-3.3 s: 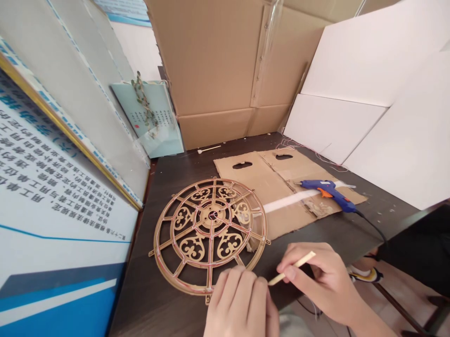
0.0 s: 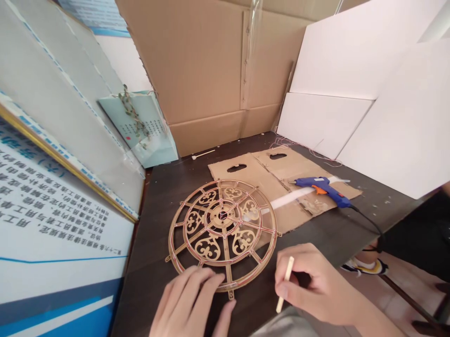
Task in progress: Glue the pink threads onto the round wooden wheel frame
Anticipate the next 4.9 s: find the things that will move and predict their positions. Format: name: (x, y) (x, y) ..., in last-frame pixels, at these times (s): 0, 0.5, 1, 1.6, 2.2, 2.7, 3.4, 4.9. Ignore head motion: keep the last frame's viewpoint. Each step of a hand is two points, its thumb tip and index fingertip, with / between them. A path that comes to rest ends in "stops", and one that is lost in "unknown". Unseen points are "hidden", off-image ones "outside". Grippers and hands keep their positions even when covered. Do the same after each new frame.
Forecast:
round wooden wheel frame with pink threads: hidden (219, 218) (217, 220) (225, 214) (223, 213) (229, 212) stops
thin wooden stick: (285, 284) (284, 281) (287, 269) (298, 222) (291, 213) stops
blue hot glue gun: (322, 187) (322, 187) (322, 187) (322, 187) (321, 182) (320, 185) (314, 188) (297, 213)
right hand: (271, 286)/(283, 298) (272, 283)/(283, 294) (276, 258)/(290, 283) (286, 213)/(309, 229) (317, 184)/(328, 185) (320, 192)/(325, 190) (310, 199)/(321, 193) (304, 223)/(307, 213)

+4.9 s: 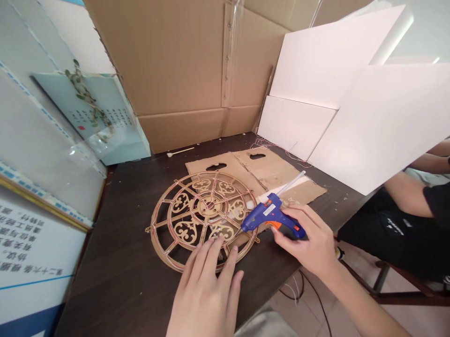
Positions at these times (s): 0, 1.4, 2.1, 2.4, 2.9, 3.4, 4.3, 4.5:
thin wooden stick: (267, 214) (267, 214) (267, 214) (267, 214) (267, 214) (267, 214) (273, 219) (274, 221)
blue hot glue gun: (271, 213) (268, 217) (270, 214) (270, 215) (290, 184) (286, 189) stops
right hand: (278, 223)/(280, 213) (278, 224)/(282, 216) (279, 222)/(285, 212) (275, 222)/(283, 212) (287, 194)/(296, 189) (273, 199)/(282, 203) (270, 219)/(283, 226) (266, 224)/(283, 230)

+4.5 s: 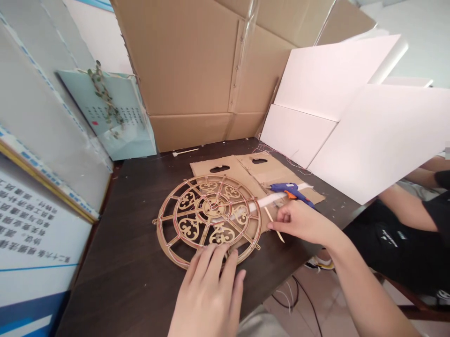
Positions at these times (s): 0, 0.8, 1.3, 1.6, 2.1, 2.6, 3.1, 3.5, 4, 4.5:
thin wooden stick: (274, 224) (248, 220) (247, 219) (247, 219) (245, 219) (246, 220) (246, 222) stops
right hand: (267, 225)/(283, 232) (243, 230)/(240, 230) (239, 228)/(242, 233) (240, 227)/(243, 233) (239, 227)/(243, 233) (239, 228)/(242, 234) (238, 231)/(241, 235) (237, 233)/(239, 237) stops

